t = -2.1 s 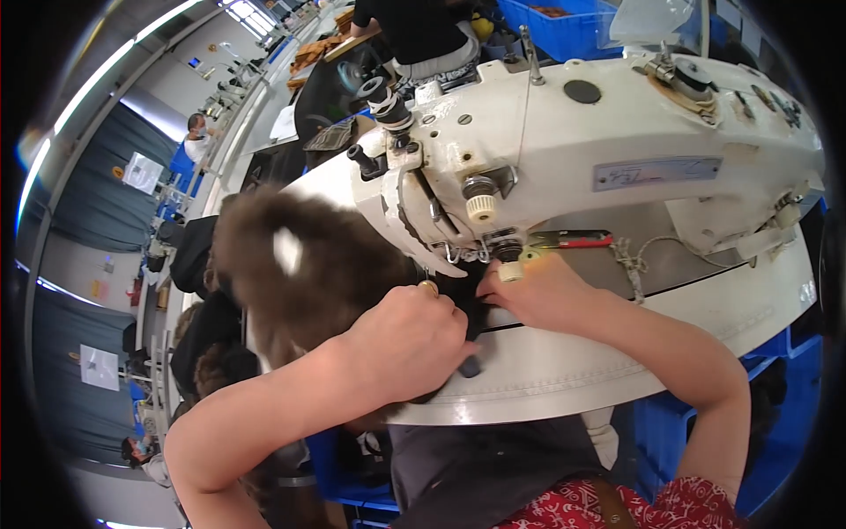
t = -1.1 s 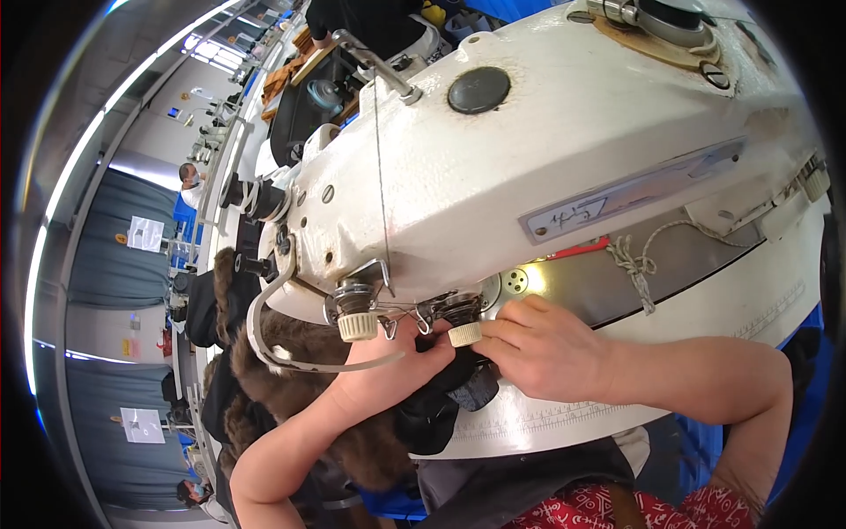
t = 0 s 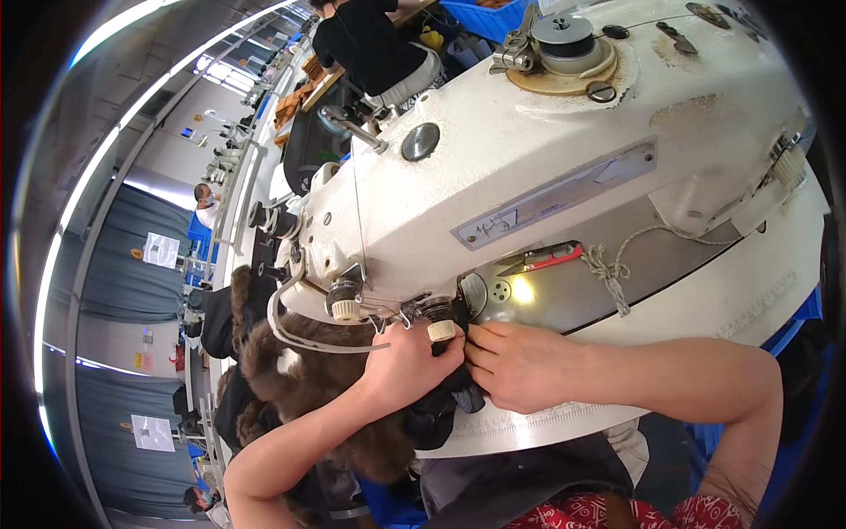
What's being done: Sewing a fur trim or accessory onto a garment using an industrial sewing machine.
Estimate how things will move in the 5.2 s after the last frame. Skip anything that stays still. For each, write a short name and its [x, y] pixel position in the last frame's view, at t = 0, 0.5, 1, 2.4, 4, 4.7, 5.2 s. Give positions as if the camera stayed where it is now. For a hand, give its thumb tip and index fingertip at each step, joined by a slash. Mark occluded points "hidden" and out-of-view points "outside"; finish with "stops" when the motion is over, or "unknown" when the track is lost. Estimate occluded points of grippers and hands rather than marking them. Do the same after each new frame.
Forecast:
brown fur bag with black lining: [357, 381] [366, 379] [370, 382] [379, 383] [366, 391] [354, 390] [360, 376]
left hand: [463, 343]/[445, 339] [464, 342]/[453, 343] [482, 405]/[466, 362] [485, 409]/[477, 363] [435, 346]/[434, 339] [468, 348]/[452, 345] [453, 375]/[462, 352]
right hand: [495, 386]/[482, 366] [495, 333]/[490, 323] [527, 375]/[516, 362] [531, 355]/[526, 349] [499, 334]/[486, 317] [515, 382]/[495, 366] [521, 364]/[505, 350]

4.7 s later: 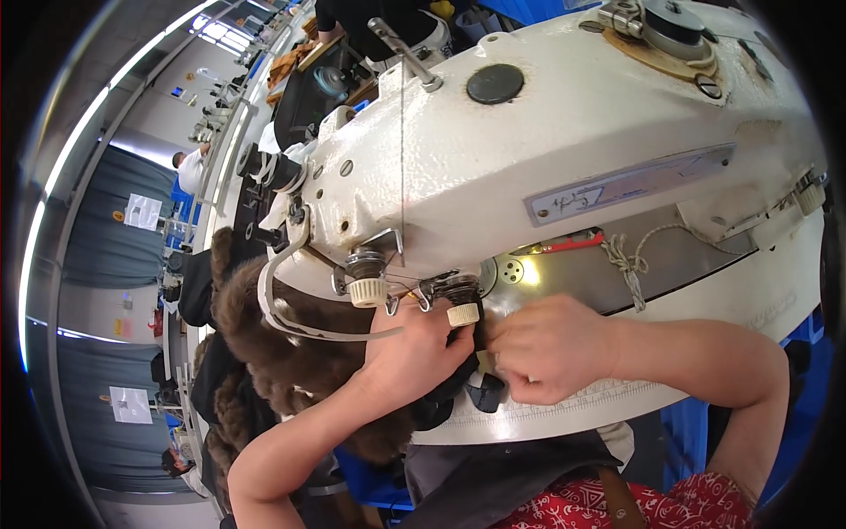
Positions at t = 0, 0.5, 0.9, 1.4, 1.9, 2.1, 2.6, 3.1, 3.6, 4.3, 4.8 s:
brown fur bag with black lining: [344, 368] [351, 352] [360, 340] [365, 335] [363, 328] [361, 326] [355, 327] [366, 314] [365, 308] [375, 305] [372, 400]
left hand: [468, 328]/[451, 323] [453, 357]/[464, 332] [471, 375]/[475, 331] [473, 366]/[468, 326] [475, 347]/[463, 324] [472, 348]/[459, 329] [467, 344]/[454, 329] [470, 331]/[456, 319] [469, 325]/[459, 308] [468, 325]/[457, 311] [454, 458]/[447, 435]
right hand: [516, 366]/[496, 349] [522, 348]/[507, 333] [538, 356]/[531, 349] [545, 352]/[543, 347] [549, 337]/[529, 331] [536, 346]/[513, 333] [540, 340]/[525, 337] [536, 333]/[519, 328] [536, 331]/[525, 325] [528, 316]/[512, 307] [457, 413]/[450, 379]

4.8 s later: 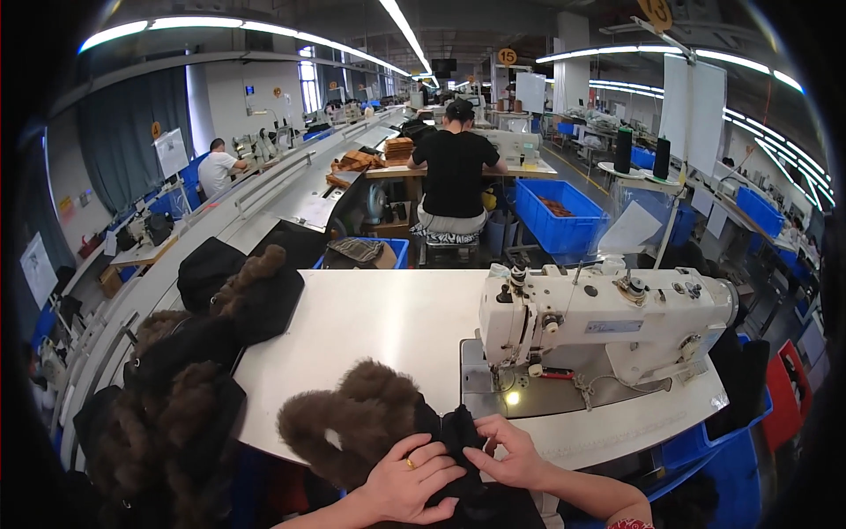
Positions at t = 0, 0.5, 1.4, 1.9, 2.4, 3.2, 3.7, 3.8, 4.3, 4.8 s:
brown fur bag with black lining: [394, 440] [357, 442] [360, 446] [380, 457] [390, 458] [394, 427] [404, 435] [401, 433] [402, 440] [416, 435]
left hand: [457, 497]/[462, 471] [401, 518]/[403, 496] [358, 498]/[350, 478] outside/[412, 519] [419, 515]/[413, 475] [355, 419]/[353, 397] [346, 427]/[346, 410] [337, 434]/[335, 418] [367, 443]/[361, 440] [361, 430]/[366, 430]
right hand: [466, 460]/[471, 432] [430, 511]/[423, 489] [388, 509]/[396, 502] outside [430, 468]/[435, 443] [407, 494]/[410, 487] [421, 419]/[412, 419] [432, 409]/[420, 413] [435, 411]/[426, 414] [422, 429]/[415, 415]

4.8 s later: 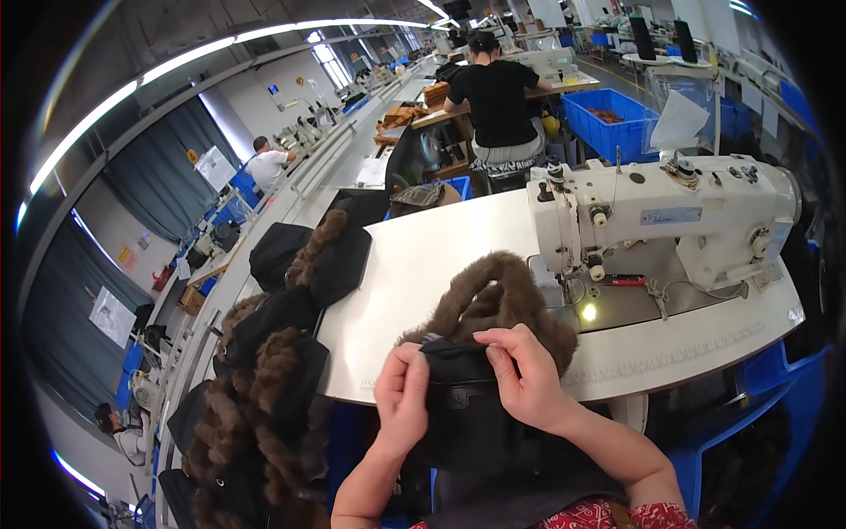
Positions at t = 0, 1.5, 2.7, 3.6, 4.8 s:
brown fur bag with black lining: [484, 357] [482, 336] [468, 354] [459, 355] [465, 367]
left hand: [430, 358]/[436, 359] [467, 356]/[472, 342] [440, 352]/[428, 322] [430, 358]/[433, 337] [412, 357]/[428, 339]
right hand: [489, 351]/[479, 335] [493, 371]/[482, 320] [465, 353]/[462, 338] [473, 341]/[462, 329] [465, 382]/[459, 337]

